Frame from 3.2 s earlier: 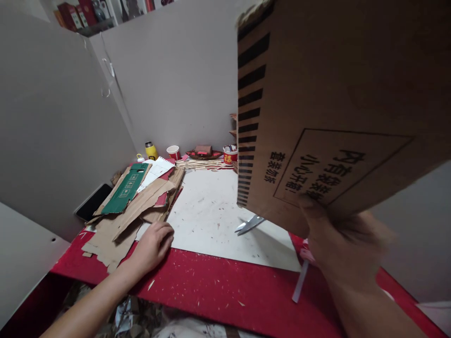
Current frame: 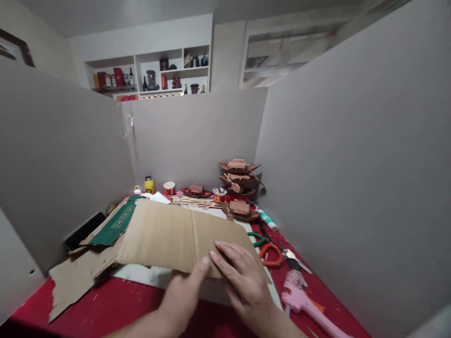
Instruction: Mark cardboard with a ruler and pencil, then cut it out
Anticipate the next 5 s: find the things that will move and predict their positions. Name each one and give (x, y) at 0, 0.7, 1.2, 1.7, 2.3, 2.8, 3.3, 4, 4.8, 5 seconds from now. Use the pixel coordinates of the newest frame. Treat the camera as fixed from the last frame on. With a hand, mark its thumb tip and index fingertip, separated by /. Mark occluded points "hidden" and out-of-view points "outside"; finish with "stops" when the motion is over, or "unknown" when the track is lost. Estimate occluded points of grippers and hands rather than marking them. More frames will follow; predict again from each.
brown printed cardboard sheet: (192, 239) (188, 242) (191, 243) (208, 234) (242, 222) (234, 224) (216, 253) (201, 268) (217, 264) (222, 258)
left hand: (203, 257)/(206, 257) (180, 228)/(181, 226) (183, 232)/(186, 227) (192, 246)/(199, 245) (188, 240)/(191, 241) (182, 232)/(183, 231) (165, 219)/(165, 220) (184, 238)/(190, 240) (179, 236)/(185, 240) (177, 232)/(181, 226)
right hand: (230, 272)/(212, 254) (216, 268)/(209, 268) (213, 268)/(202, 268) (224, 250)/(217, 251) (241, 236)/(240, 238) (240, 236)/(233, 243) (247, 231)/(230, 236) (216, 263)/(205, 260) (226, 244)/(219, 240) unknown

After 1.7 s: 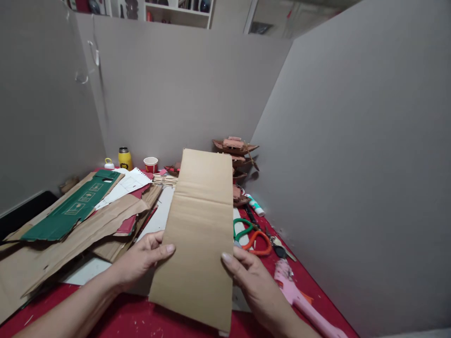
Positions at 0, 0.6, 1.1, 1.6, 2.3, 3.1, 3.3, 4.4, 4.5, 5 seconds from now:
brown printed cardboard sheet: (199, 230) (248, 215) (236, 217) (211, 256) (189, 279) (208, 267) (215, 261) (247, 231) (252, 230) (251, 231)
left hand: (178, 251)/(187, 245) (172, 238)/(176, 238) (163, 227)/(164, 223) (138, 210)/(140, 209) (166, 239)/(174, 236) (160, 238)/(168, 239) (156, 230)/(162, 218) (161, 233)/(161, 238) (161, 231)/(160, 237) (162, 232)/(153, 242)
right hand: (222, 253)/(209, 250) (248, 237)/(240, 235) (246, 235)/(230, 240) (252, 227)/(226, 230) (214, 275)/(194, 264) (222, 242)/(210, 234) unknown

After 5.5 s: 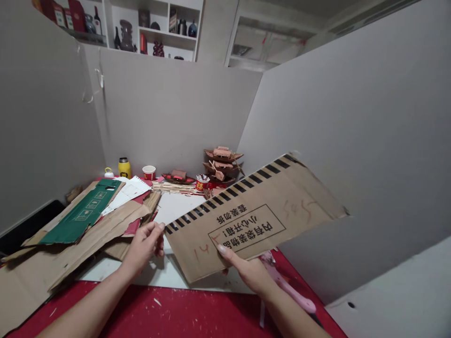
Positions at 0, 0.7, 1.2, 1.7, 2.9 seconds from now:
brown printed cardboard sheet: (250, 218) (260, 209) (256, 212) (238, 217) (194, 228)
striped brown paper layer: hidden hidden (250, 212) (237, 217) (192, 218)
left hand: (167, 224)/(160, 239) (177, 234)/(171, 250) (184, 262)/(179, 284) (190, 297)/(189, 321) (180, 244)/(173, 241)
right hand: (220, 248)/(218, 246) (213, 249)/(213, 241) (214, 252)/(210, 240) (209, 253)/(201, 244) (230, 239)/(233, 222)

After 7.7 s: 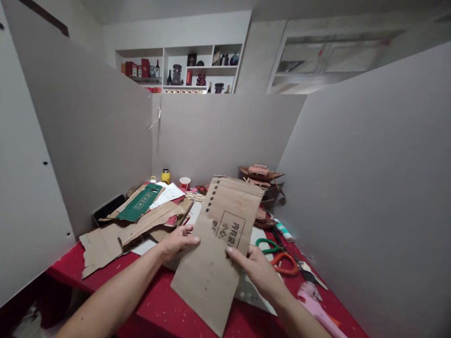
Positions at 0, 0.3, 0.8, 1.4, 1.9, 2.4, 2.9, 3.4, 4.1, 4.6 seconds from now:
brown printed cardboard sheet: (220, 246) (216, 238) (218, 207) (232, 212) (231, 212) (203, 213) (205, 214) (221, 242) (224, 256) (220, 258)
left hand: (201, 241)/(204, 230) (206, 223)/(210, 216) (212, 200)/(214, 195) (218, 216)/(233, 211) (228, 215)/(244, 211) (204, 225)/(200, 215) (197, 207)/(200, 209) (215, 242)/(217, 237) (208, 225)/(207, 224) (207, 223)/(202, 225)
right hand: (226, 246)/(219, 246) (227, 257)/(213, 258) (281, 231)/(270, 245) (295, 243)/(274, 248) (266, 241)/(262, 230) (256, 236)/(247, 235) (240, 241)/(236, 244) (253, 236)/(254, 233) (237, 237)/(230, 235) (233, 239)/(228, 236)

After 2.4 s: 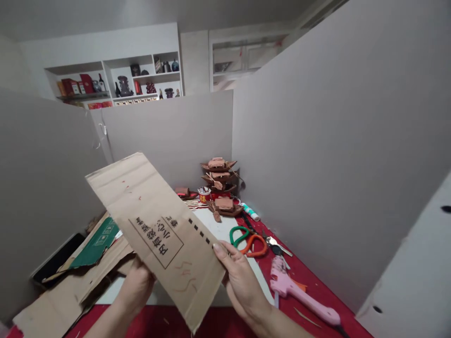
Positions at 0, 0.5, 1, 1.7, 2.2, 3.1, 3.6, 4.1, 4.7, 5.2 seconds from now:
brown printed cardboard sheet: (161, 235) (167, 233) (187, 260) (195, 273) (191, 277) (198, 274) (207, 264) (212, 259) (207, 253) (199, 245)
left hand: (163, 250)/(161, 237) (155, 230)/(161, 229) (178, 264)/(184, 254) (172, 245)/(174, 242) (171, 242)/(169, 244) (165, 240)/(165, 240) (172, 247)/(173, 242) (173, 255)/(176, 248) (184, 262)/(192, 263) (180, 252)/(189, 251)
right hand: (214, 243)/(209, 242) (205, 251)/(205, 254) (217, 239)/(219, 235) (203, 247)/(199, 245) (199, 250)/(198, 246) (205, 244)/(205, 240) (217, 232)/(219, 227) (220, 231)/(224, 225) (214, 238)/(214, 230) (200, 258)/(200, 244)

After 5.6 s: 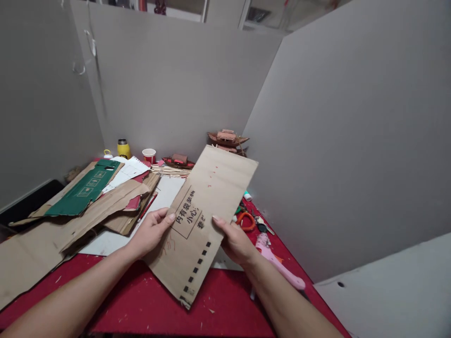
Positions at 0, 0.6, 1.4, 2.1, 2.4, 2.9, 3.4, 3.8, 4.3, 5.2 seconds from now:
brown printed cardboard sheet: (202, 221) (204, 218) (167, 200) (165, 201) (166, 201) (167, 201) (170, 203) (170, 204) (172, 206) (177, 208)
left hand: (179, 215)/(185, 217) (177, 227)/(184, 236) (166, 206)/(172, 205) (170, 209)/(175, 208) (173, 210)/(176, 209) (174, 211)/(178, 210) (177, 214)/(181, 215) (177, 214)/(180, 214) (174, 212)/(182, 214) (172, 243)/(183, 224)
right hand: (211, 217)/(202, 215) (216, 209)/(212, 206) (201, 244)/(199, 240) (175, 264)/(171, 266) (177, 263)/(174, 270) (174, 265)/(174, 267) (182, 248)/(183, 256) (176, 258)/(177, 258) (186, 237)/(188, 245) (199, 220)/(199, 224)

